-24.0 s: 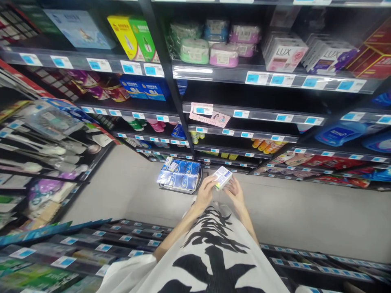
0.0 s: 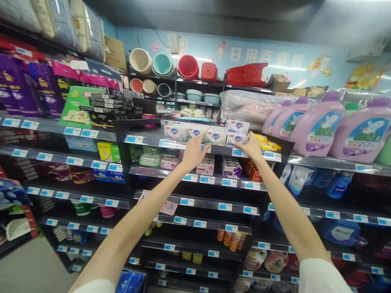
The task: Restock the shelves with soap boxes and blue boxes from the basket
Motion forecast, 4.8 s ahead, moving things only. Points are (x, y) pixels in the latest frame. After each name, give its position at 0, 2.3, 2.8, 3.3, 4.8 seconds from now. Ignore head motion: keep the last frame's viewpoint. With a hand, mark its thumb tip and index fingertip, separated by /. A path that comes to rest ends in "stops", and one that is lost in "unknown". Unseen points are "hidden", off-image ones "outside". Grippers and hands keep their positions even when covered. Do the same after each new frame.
left hand: (207, 146)/(205, 136) outside outside outside outside

